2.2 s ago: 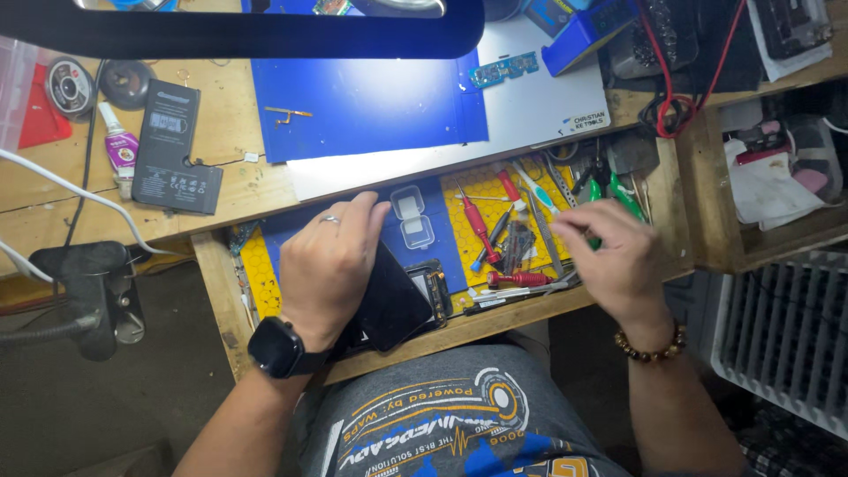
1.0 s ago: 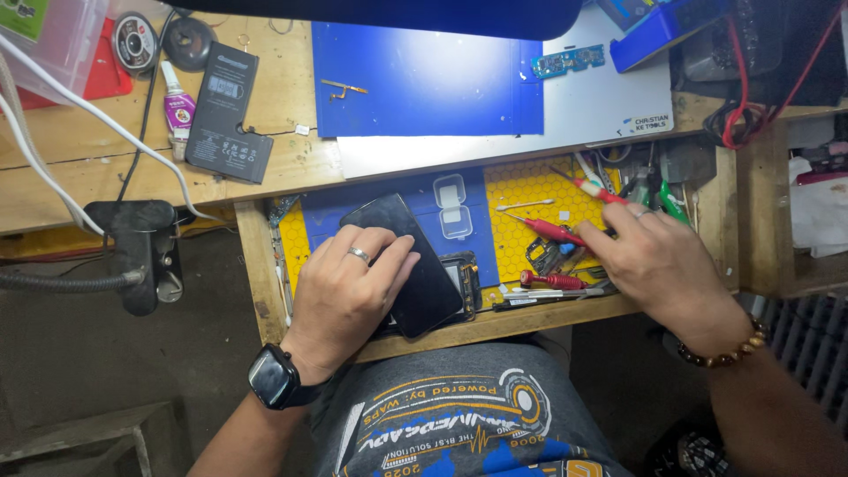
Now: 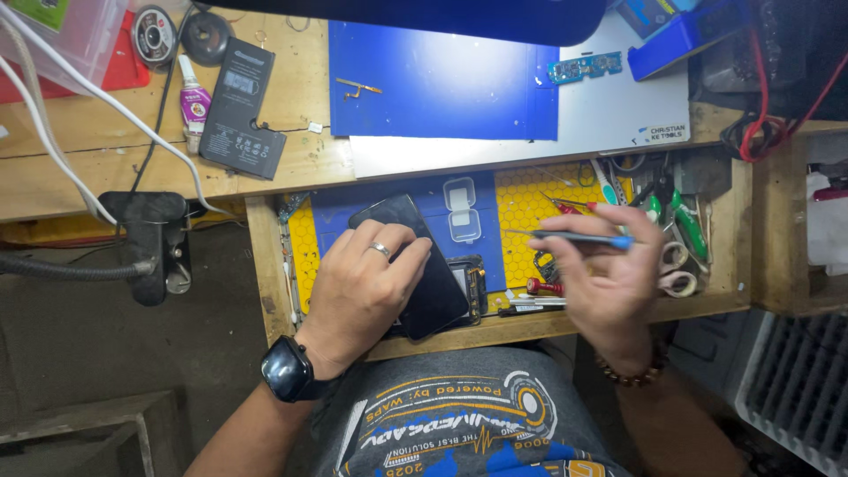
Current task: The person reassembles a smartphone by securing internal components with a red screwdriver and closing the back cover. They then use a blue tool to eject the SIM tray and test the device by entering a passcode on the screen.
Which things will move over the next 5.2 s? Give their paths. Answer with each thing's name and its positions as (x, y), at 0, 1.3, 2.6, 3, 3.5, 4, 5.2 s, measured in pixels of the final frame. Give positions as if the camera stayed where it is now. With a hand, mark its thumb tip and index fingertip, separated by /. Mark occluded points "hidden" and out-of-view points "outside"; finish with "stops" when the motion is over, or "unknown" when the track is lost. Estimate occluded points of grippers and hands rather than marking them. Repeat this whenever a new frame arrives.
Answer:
black smartphone: (419, 272) (419, 272) (419, 272) (419, 272) (419, 272) (403, 257) (372, 274)
black screwdriver with blue cap: (576, 237) (527, 218) (530, 228) (526, 234) (540, 239) (533, 262) hidden
left hand: (419, 257)/(424, 245) (463, 237)/(456, 231) (462, 235)/(454, 233) (464, 235)/(454, 236) (419, 278)/(441, 251) (438, 330)/(471, 300) (415, 245)/(415, 211)
right hand: (554, 241)/(597, 207) (520, 228)/(551, 197) (508, 243)/(541, 212) (501, 243)/(531, 216) (524, 237)/(557, 207) (546, 240)/(585, 210) (507, 279)/(589, 227)

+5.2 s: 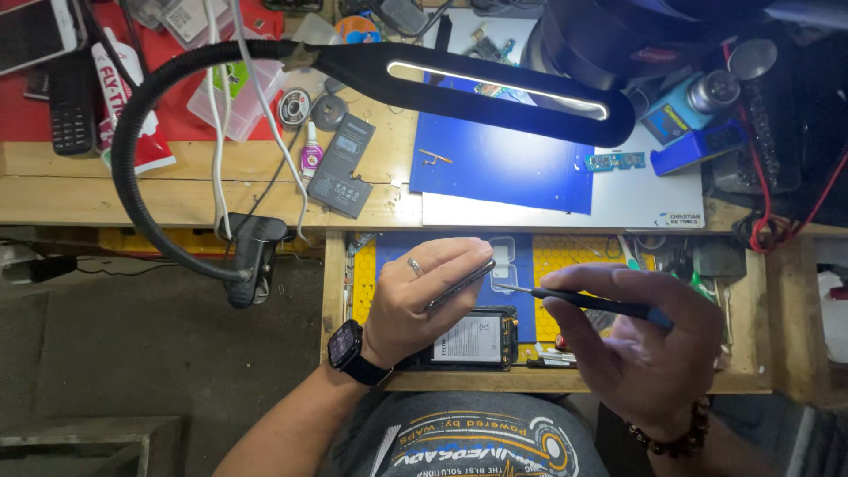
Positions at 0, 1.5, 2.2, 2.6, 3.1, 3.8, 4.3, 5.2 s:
black screwdriver with blue cap: (594, 302) (536, 294) (511, 289) hidden hidden hidden (545, 293) hidden
right hand: (554, 307)/(620, 266) (502, 311)/(517, 267) (500, 307)/(502, 284) (502, 317)/(483, 282) (538, 329)/(507, 295) (512, 318)/(494, 282) (528, 326)/(497, 290) (515, 325)/(490, 284)

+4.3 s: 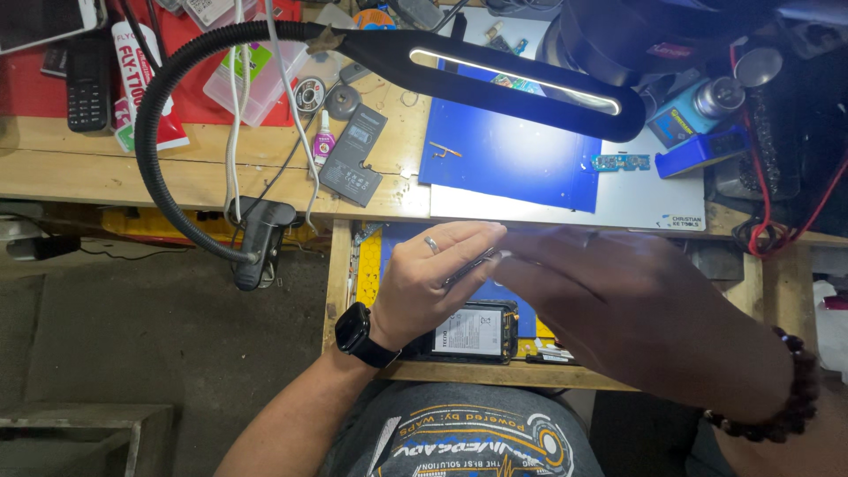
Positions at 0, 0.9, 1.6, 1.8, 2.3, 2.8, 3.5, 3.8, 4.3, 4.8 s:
black smartphone: (470, 266) (478, 262) (467, 262) (464, 277) (467, 286) (468, 252) (457, 244) stops
black screwdriver with blue cap: (563, 276) hidden (558, 267) (599, 260) (548, 276) (586, 273) (549, 268) (568, 270) (562, 287) (559, 294)
left hand: (494, 259)/(500, 231) (497, 260)/(504, 231) (486, 263)/(495, 232) (480, 273)/(492, 246) (477, 292)/(478, 265) (469, 274)/(475, 266) (484, 282)/(477, 266) stops
right hand: (542, 309)/(515, 270) (529, 308)/(507, 264) (545, 290)/(541, 264) (577, 261)/(608, 230) (532, 278)/(551, 260) (576, 276)/(598, 253) (547, 271)/(560, 242) (558, 275)/(585, 244) (543, 299)/(581, 260) (533, 303)/(563, 265)

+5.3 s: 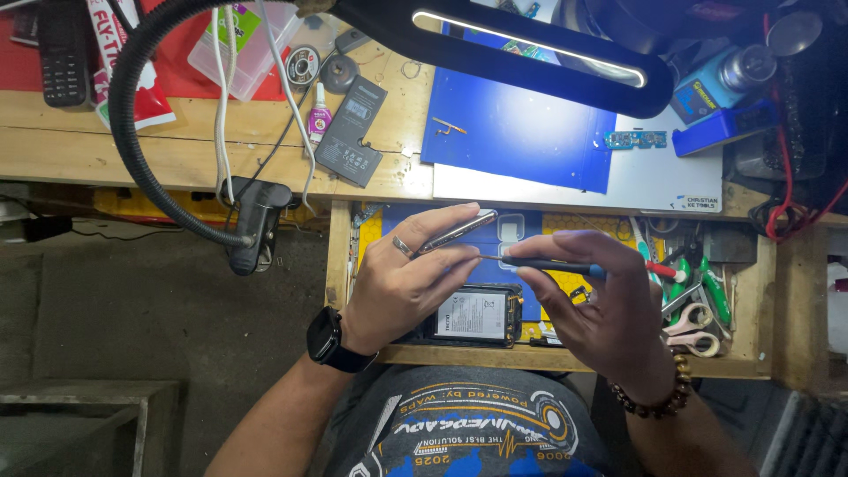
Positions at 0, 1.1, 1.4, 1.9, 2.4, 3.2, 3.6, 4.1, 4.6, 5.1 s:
black smartphone: (457, 232) (459, 237) (460, 240) (462, 240) (460, 241) (421, 251) (418, 237) (410, 235) (398, 243) (390, 255)
black screwdriver with blue cap: (551, 265) (566, 265) (519, 263) (507, 262) (503, 259) hidden hidden hidden hidden hidden
left hand: (473, 265)/(470, 251) (460, 253)/(454, 196) (455, 257)/(471, 225) (454, 257)/(472, 229) (453, 259)/(470, 227) (453, 246)/(445, 213) (444, 236)/(433, 214) (440, 230)/(427, 215) (422, 237)/(410, 224) (318, 322)/(292, 304)
right hand: (521, 278)/(562, 231) (526, 267)/(562, 218) (501, 272)/(509, 239) (495, 271)/(500, 238) (492, 273)/(496, 237) (497, 268)/(452, 221) (452, 250)/(429, 190) (446, 241)/(420, 182) (432, 247)/(419, 209) (278, 353)/(237, 325)

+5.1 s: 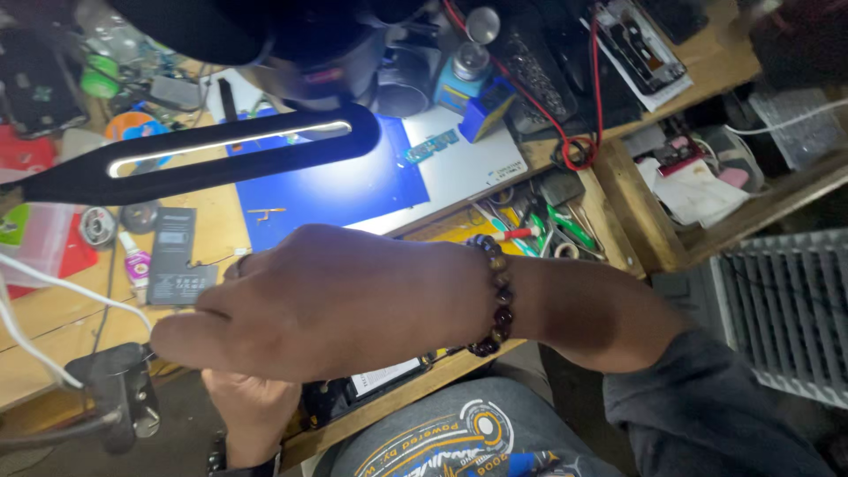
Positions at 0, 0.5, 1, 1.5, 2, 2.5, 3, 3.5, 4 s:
black smartphone: (356, 270) (351, 282) (387, 261) (407, 239) (421, 261) (431, 281) (439, 316) (429, 294) (438, 276)
black screwdriver with blue cap: hidden hidden hidden (449, 238) (532, 259) (519, 265) stops
left hand: (296, 342)/(270, 328) (373, 275)/(361, 265) (412, 257)/(401, 242) (408, 250)/(397, 238) (425, 284)/(430, 265) (443, 339)/(458, 321) (388, 316)/(394, 292) (382, 280)/(427, 268) (390, 252)/(435, 243)
right hand: (238, 353)/(195, 327) (363, 295)/(325, 247) (409, 262)/(394, 232) (462, 265)/(448, 221) (530, 269)/(537, 264) (466, 286)/(456, 265) (463, 329)/(455, 272) (454, 318)/(455, 255) (461, 299)/(471, 234)

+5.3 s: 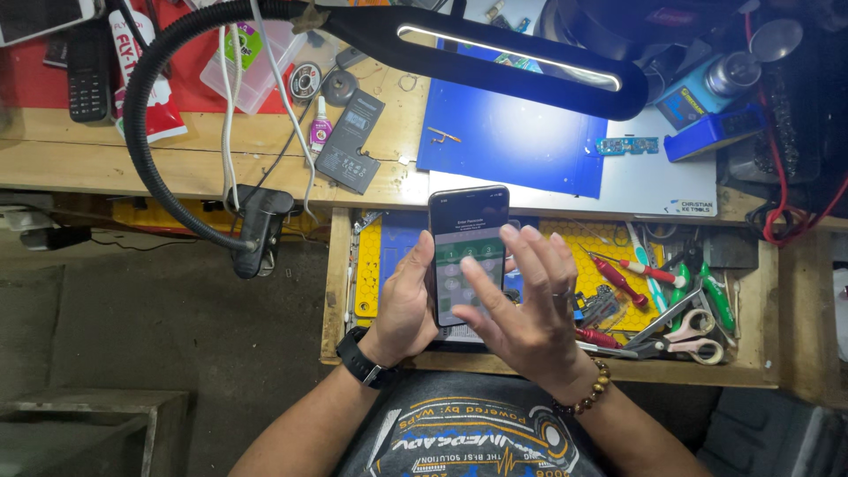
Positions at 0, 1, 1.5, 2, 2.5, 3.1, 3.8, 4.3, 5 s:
black smartphone: (468, 261) (468, 259) (479, 263) (488, 267) (489, 269) (490, 275) (479, 276) (477, 279) (446, 273)
left hand: (420, 234)/(473, 226) (420, 232)/(486, 227) (433, 235)/(488, 233) (450, 240)/(497, 239) (447, 237)/(497, 236) (447, 240)/(497, 240) (436, 244)/(489, 244) (432, 249)/(495, 255) (397, 241)/(472, 242)
right hand: (453, 307)/(467, 261) (496, 291)/(511, 230) (496, 278)/(492, 229) (493, 268)/(487, 232) (490, 267)/(487, 238) (491, 259)/(486, 234) (482, 264)/(489, 234) (474, 268)/(485, 222) (435, 376)/(440, 278)

